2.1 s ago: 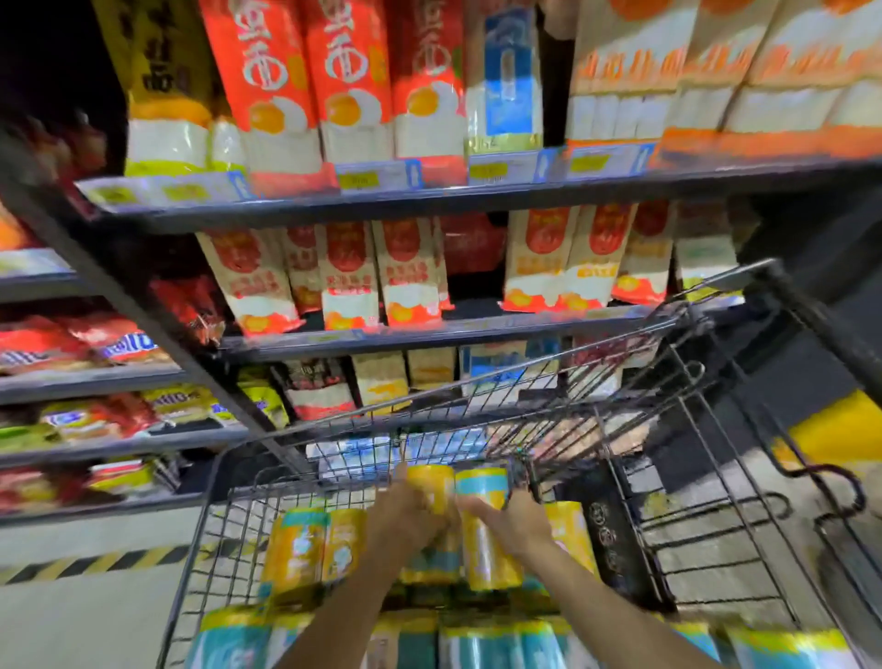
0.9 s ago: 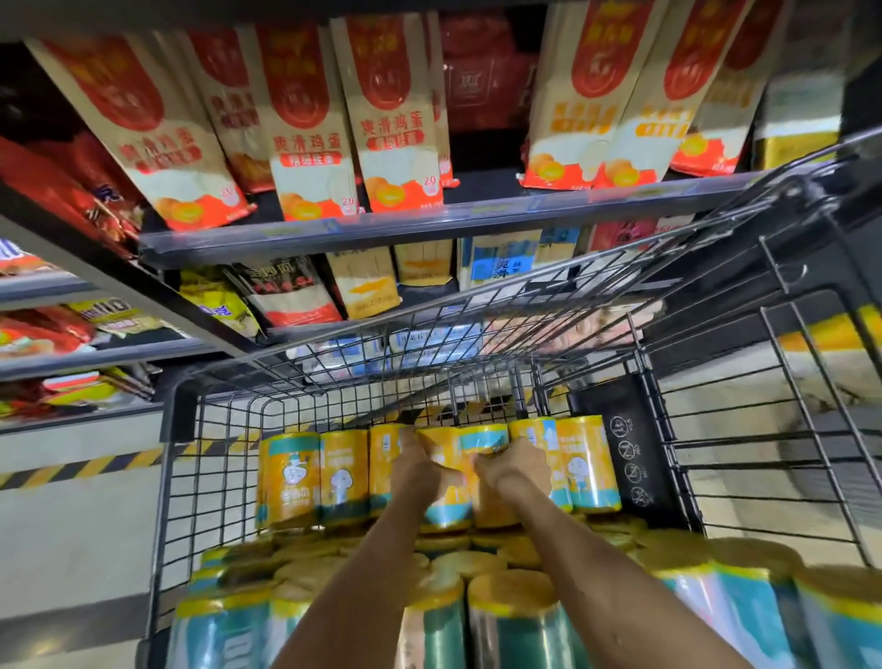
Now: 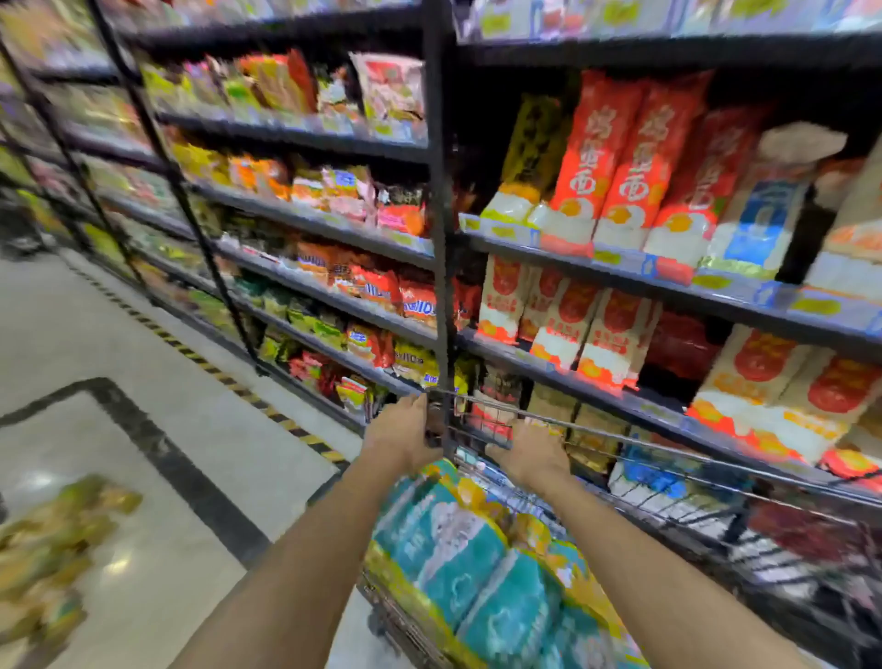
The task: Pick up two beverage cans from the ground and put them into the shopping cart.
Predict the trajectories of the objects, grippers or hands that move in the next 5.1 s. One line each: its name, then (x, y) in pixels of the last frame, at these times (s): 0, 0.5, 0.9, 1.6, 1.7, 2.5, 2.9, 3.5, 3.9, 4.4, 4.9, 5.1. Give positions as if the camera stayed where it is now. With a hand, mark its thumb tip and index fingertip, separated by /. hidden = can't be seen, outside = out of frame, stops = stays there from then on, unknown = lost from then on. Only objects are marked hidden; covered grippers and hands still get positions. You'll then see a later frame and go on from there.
yellow can with teal band: hidden hidden hidden hidden hidden (52, 524) (52, 524) (52, 524) (51, 516) outside outside outside
yellow can with teal band: hidden (113, 499) (113, 499) (113, 499) (113, 499) (113, 499) (113, 499) (113, 499) (106, 492) (25, 404) outside outside
left hand: (447, 444)/(427, 394) (59, 533)/(1, 500) outside outside outside outside (14, 464)/outside (68, 516)/(29, 521) (62, 514)/(23, 516) outside outside outside
right hand: (486, 442)/(511, 435) (129, 484)/(159, 438) outside outside outside outside (31, 440)/(53, 431) (95, 503)/(110, 482) (95, 497)/(107, 473) (11, 408)/(30, 383) outside outside

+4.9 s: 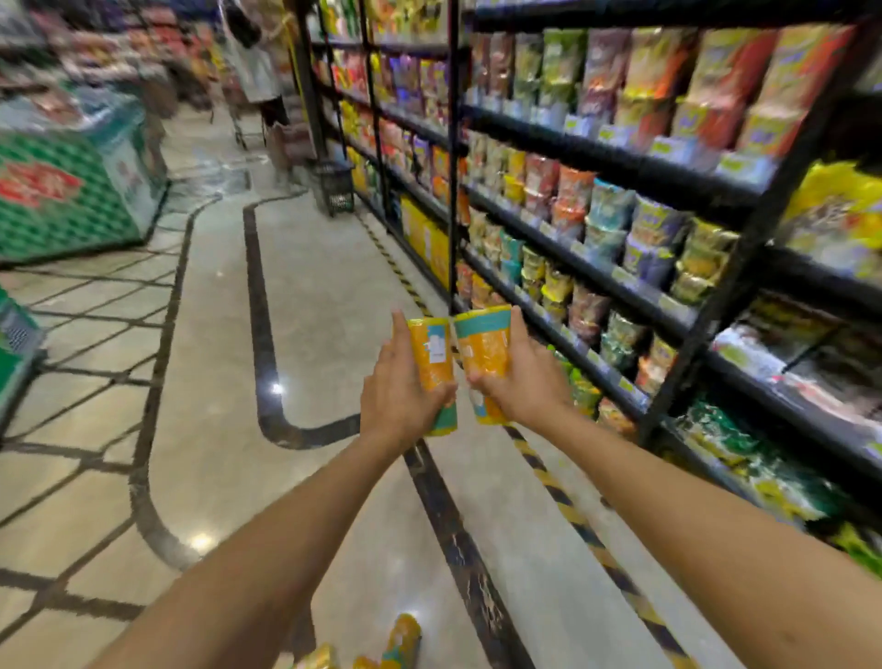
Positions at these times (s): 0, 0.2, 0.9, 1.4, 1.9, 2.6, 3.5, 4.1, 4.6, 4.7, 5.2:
yellow can with teal band: (433, 375) (581, 320) hidden hidden hidden hidden hidden hidden hidden hidden hidden
yellow can with teal band: (487, 364) (677, 318) hidden hidden hidden hidden hidden hidden hidden hidden hidden
left hand: (465, 374)/(398, 296) (630, 328)/(552, 210) unknown
right hand: (476, 364)/(531, 293) (661, 318)/(765, 231) unknown

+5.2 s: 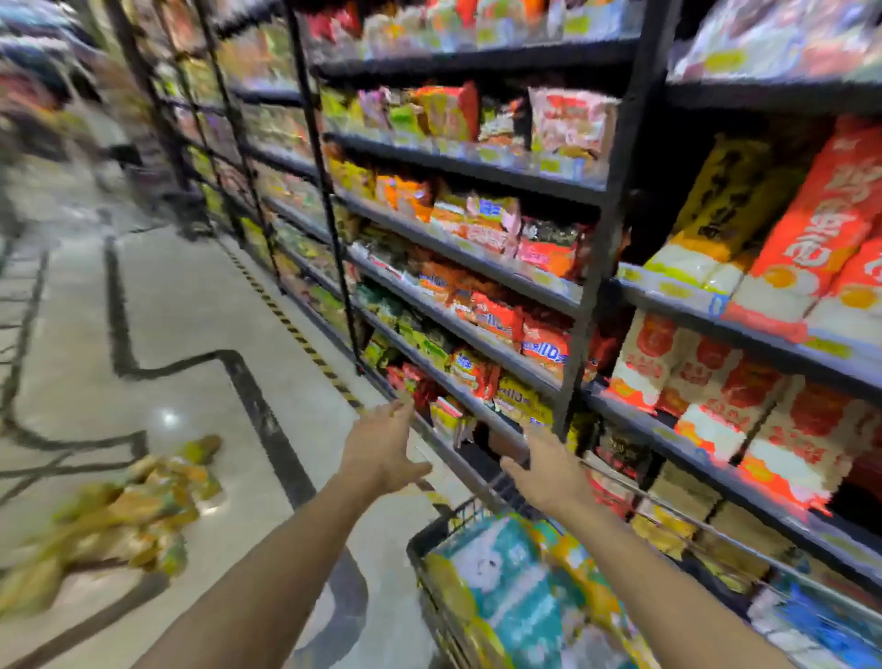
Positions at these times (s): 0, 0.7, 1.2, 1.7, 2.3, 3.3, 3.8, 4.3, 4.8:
yellow can with teal band: hidden (131, 548) (131, 548) (131, 548) (131, 548) (102, 540) (27, 413) outside (9, 173)
yellow can with teal band: (171, 552) (171, 552) (171, 552) (171, 552) (171, 552) (150, 538) (77, 406) (17, 234) (42, 197)
left hand: (424, 455)/(398, 388) outside outside outside (75, 473)/(44, 467) (111, 537)/(84, 534) (38, 409)/(6, 397) outside (10, 186)/outside
right hand: (488, 448)/(512, 415) (58, 488)/(97, 437) (16, 435)/(46, 397) (37, 406)/(61, 382) (91, 460)/(121, 451) (132, 536)/(158, 511) (61, 404)/(91, 377) (2, 232)/(35, 203) (23, 188)/(60, 157)

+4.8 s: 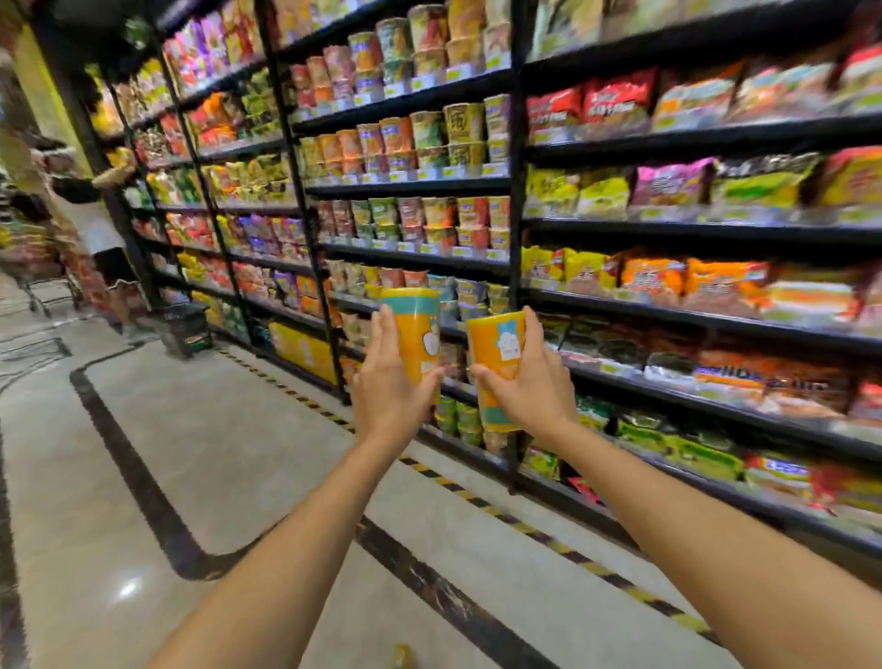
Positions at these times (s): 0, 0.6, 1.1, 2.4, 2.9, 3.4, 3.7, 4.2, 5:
yellow can with teal band: (412, 335) outside outside outside outside outside outside outside outside
yellow can with teal band: (499, 370) outside hidden outside outside outside outside outside outside
left hand: (453, 361)/(387, 300) outside unknown
right hand: (482, 359)/(544, 298) outside unknown

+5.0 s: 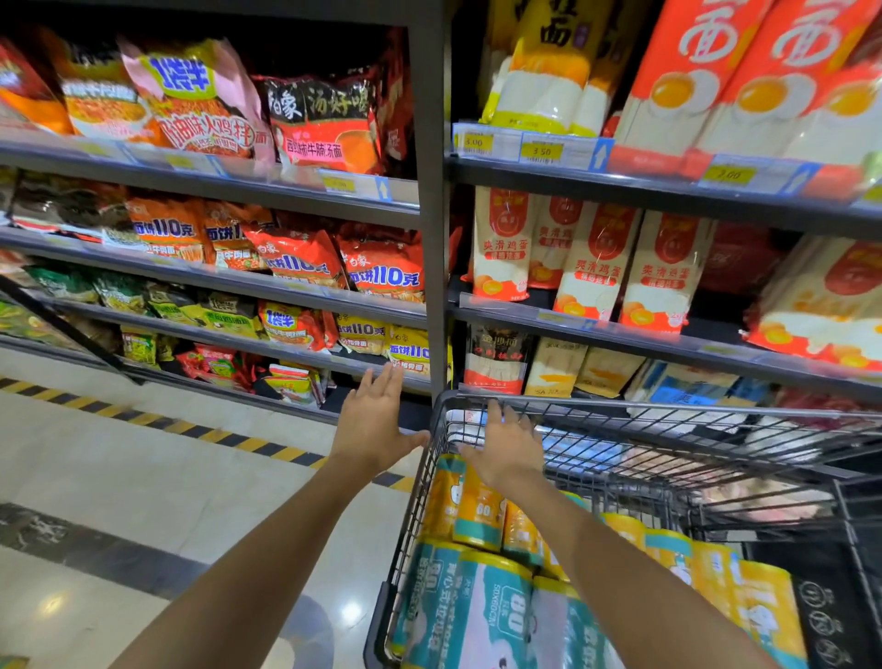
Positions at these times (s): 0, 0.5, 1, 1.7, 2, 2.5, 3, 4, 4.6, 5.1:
left hand: (429, 419)/(393, 351) (253, 535)/(157, 478) outside unknown
right hand: (460, 435)/(494, 395) (325, 476)/(324, 380) outside outside outside outside outside outside outside outside

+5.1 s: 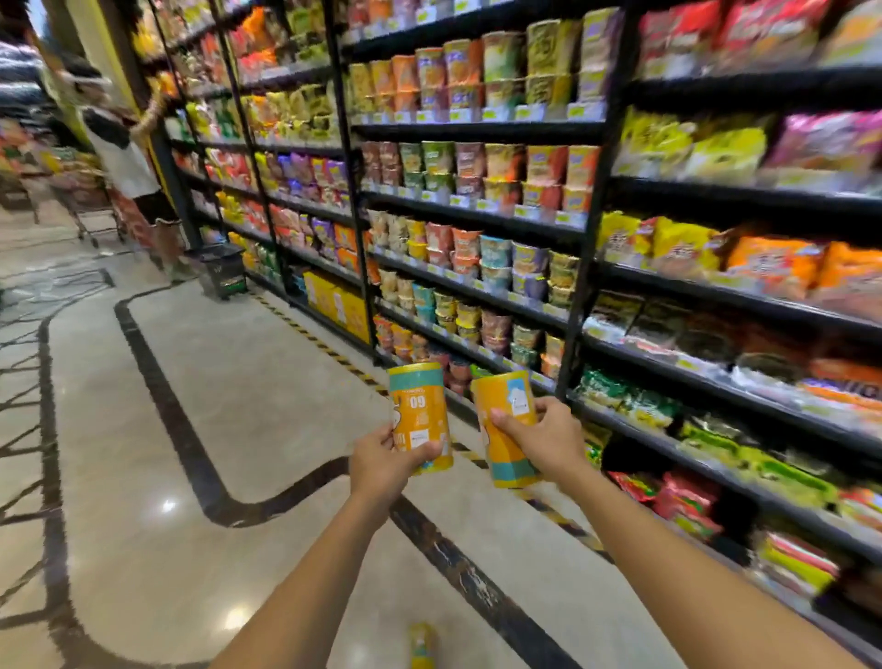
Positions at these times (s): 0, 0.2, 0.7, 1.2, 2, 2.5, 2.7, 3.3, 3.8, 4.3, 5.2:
yellow can with teal band: (420, 417) (586, 437) outside hidden hidden hidden hidden hidden hidden hidden hidden
yellow can with teal band: (509, 429) (684, 480) outside hidden hidden hidden hidden hidden hidden hidden hidden
left hand: (442, 443)/(421, 426) (601, 475)/(580, 445) outside unknown
right hand: (491, 404)/(521, 406) (667, 445)/(702, 450) unknown

